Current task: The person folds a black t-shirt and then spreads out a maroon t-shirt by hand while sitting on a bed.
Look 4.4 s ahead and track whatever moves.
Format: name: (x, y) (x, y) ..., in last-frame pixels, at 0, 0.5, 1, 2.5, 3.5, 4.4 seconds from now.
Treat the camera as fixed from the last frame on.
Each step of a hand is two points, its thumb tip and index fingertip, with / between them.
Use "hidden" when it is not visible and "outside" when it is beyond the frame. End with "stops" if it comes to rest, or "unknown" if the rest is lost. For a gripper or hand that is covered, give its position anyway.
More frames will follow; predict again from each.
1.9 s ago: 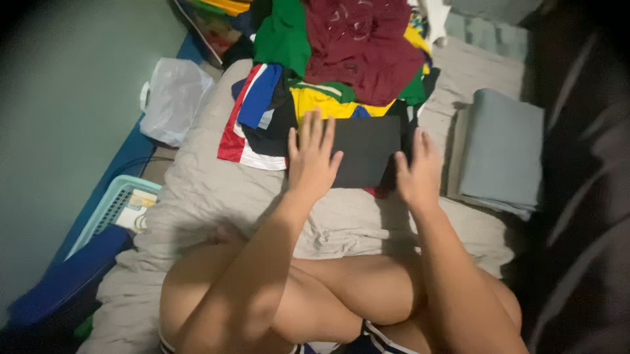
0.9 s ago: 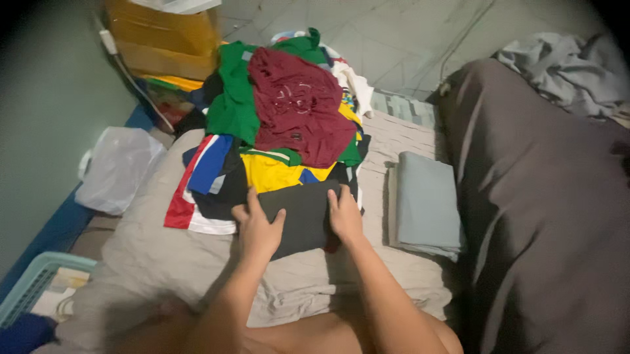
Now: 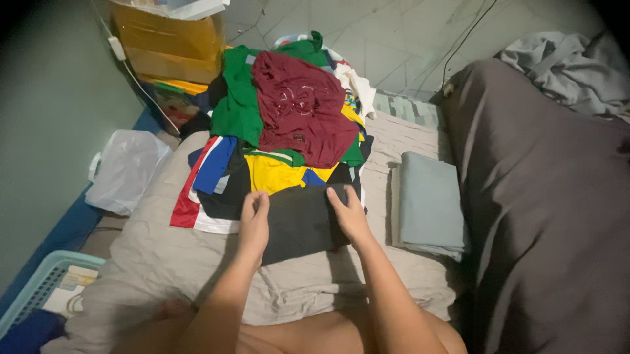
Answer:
black t-shirt: (302, 222) (304, 225) (307, 229) (304, 228) (290, 253) (429, 197)
left hand: (264, 196)/(267, 195) (271, 199)/(267, 198) (273, 198)/(269, 198) (283, 243)/(265, 237) (252, 225)/(281, 209) (419, 191)/(403, 168)
right hand: (330, 191)/(341, 188) (335, 194)/(334, 194) (336, 195)/(337, 189) (296, 221)/(300, 194) (312, 211)/(308, 219) (463, 191)/(466, 185)

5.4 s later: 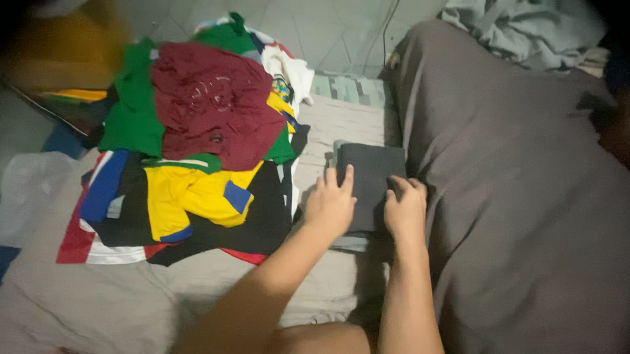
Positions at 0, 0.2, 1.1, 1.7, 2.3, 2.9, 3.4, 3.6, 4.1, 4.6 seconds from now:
black t-shirt: (370, 188) (357, 184) (367, 184) (377, 190) stops
maroon t-shirt: (215, 104) (215, 104) (215, 104) (215, 104) (208, 110) (172, 236) (178, 222) (177, 217) (174, 227) (164, 240)
left hand: (354, 203)/(348, 168) (363, 209)/(365, 168) (304, 244)/(299, 205) (182, 234)/(170, 213) (171, 226)/(167, 217) (146, 239)/(155, 228) (206, 274)/(214, 256) (213, 287)/(208, 275) (206, 293)/(177, 295) (85, 250)/(82, 221)
right hand: (394, 194)/(390, 176) (375, 172)/(377, 155) (355, 171)/(370, 149) (235, 187)/(237, 170) (249, 172)/(267, 175) outside (206, 276)/(198, 215) (203, 295)/(178, 238) (202, 254)/(197, 242) (233, 266)/(224, 230)

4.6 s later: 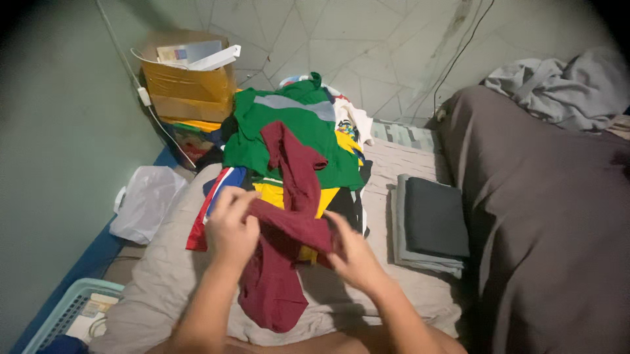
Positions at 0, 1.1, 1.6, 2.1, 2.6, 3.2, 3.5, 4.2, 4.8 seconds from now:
maroon t-shirt: (287, 224) (294, 230) (306, 230) (309, 229) (303, 228) (290, 237) (293, 231) (258, 239) (236, 237)
left hand: (255, 215)/(263, 194) (268, 225)/(269, 214) (280, 248)/(288, 234) (316, 257)/(309, 244) (300, 247)/(299, 237) (254, 227)/(257, 216) (255, 228)/(260, 213) (187, 209)/(207, 206) (145, 232)/(182, 196)
right hand: (332, 254)/(328, 225) (370, 224)/(373, 220) (352, 235)/(351, 225) (363, 227)/(369, 223) (344, 237)/(350, 228) (366, 236)/(356, 226) (377, 214)/(376, 207) (270, 220)/(267, 198) (286, 210)/(279, 199)

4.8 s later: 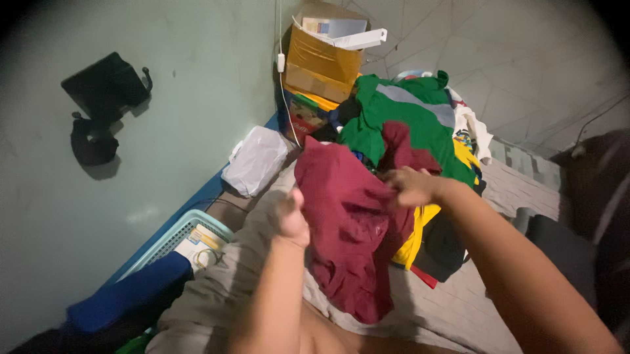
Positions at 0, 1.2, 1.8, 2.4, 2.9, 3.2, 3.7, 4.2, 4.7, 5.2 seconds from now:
maroon t-shirt: (352, 216) (434, 254) (388, 230) (378, 222) (416, 220) (416, 220) (416, 220) (399, 236) (406, 249) (394, 230)
left hand: (290, 188)/(319, 165) (345, 58)/(350, 30) (318, 94)/(324, 88) (304, 83)/(302, 80) (404, 192)/(404, 188) (418, 235)/(417, 230) (379, 268)/(376, 247) (322, 281)/(323, 275) (319, 320)/(332, 299) (323, 257)/(318, 256)
right hand: (393, 204)/(385, 190) (600, 255)/(554, 260) (504, 208)/(510, 207) (508, 188)/(511, 183) (478, 289)/(467, 274) (456, 310)/(449, 295) (466, 303)/(460, 287) (477, 343)/(473, 304) (516, 317)/(508, 310) (517, 320)/(508, 318)

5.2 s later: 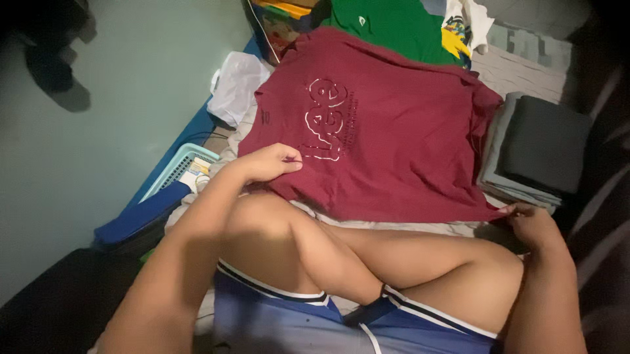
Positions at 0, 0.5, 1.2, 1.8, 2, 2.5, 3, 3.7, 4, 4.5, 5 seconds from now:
maroon t-shirt: (369, 133) (369, 128) (363, 132) (363, 138) (363, 137) (365, 125) (360, 109) (361, 106) (359, 105) (360, 100) (371, 97)
left hand: (300, 170)/(298, 170) (286, 193)/(278, 145) (266, 155)/(275, 140) (236, 184)/(272, 155) (229, 190)/(256, 172) (236, 179)/(241, 176) (228, 158)/(241, 158) (239, 117)/(238, 116) (241, 107)/(235, 106) (257, 114)/(256, 99) (290, 114)/(289, 113)
right hand: (510, 214)/(502, 213) (359, 216)/(356, 209) (329, 199)/(334, 185) (343, 200)/(343, 189) (347, 205)/(344, 191) (357, 194)/(363, 189) (408, 185)/(403, 175) (460, 152)/(453, 143) (451, 149)/(459, 151) (459, 148)/(457, 145) (487, 159)/(476, 145)

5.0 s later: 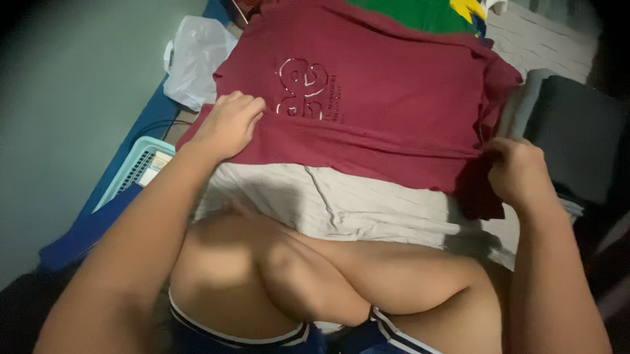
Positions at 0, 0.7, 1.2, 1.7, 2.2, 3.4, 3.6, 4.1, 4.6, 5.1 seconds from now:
maroon t-shirt: (354, 100) (351, 102) (348, 99) (350, 100) (348, 100) (331, 120) (330, 114) (332, 118) (334, 120) (332, 123)
left hand: (261, 118)/(260, 116) (253, 109)/(256, 101) (251, 110)/(254, 101) (229, 129)/(187, 105) (202, 145)/(191, 127) (387, 228)/(397, 219) (401, 215)/(424, 201) (411, 203)/(415, 195) (412, 213)/(415, 206) (405, 213)/(427, 194)
right hand: (497, 161)/(485, 144) (488, 141)/(484, 130) (485, 148)/(467, 136) (438, 151)/(445, 135) (401, 173)/(398, 159) (486, 205)/(483, 190) (482, 194)/(484, 192) (477, 177)/(492, 186) (495, 224)/(488, 215) (443, 222)/(459, 206)

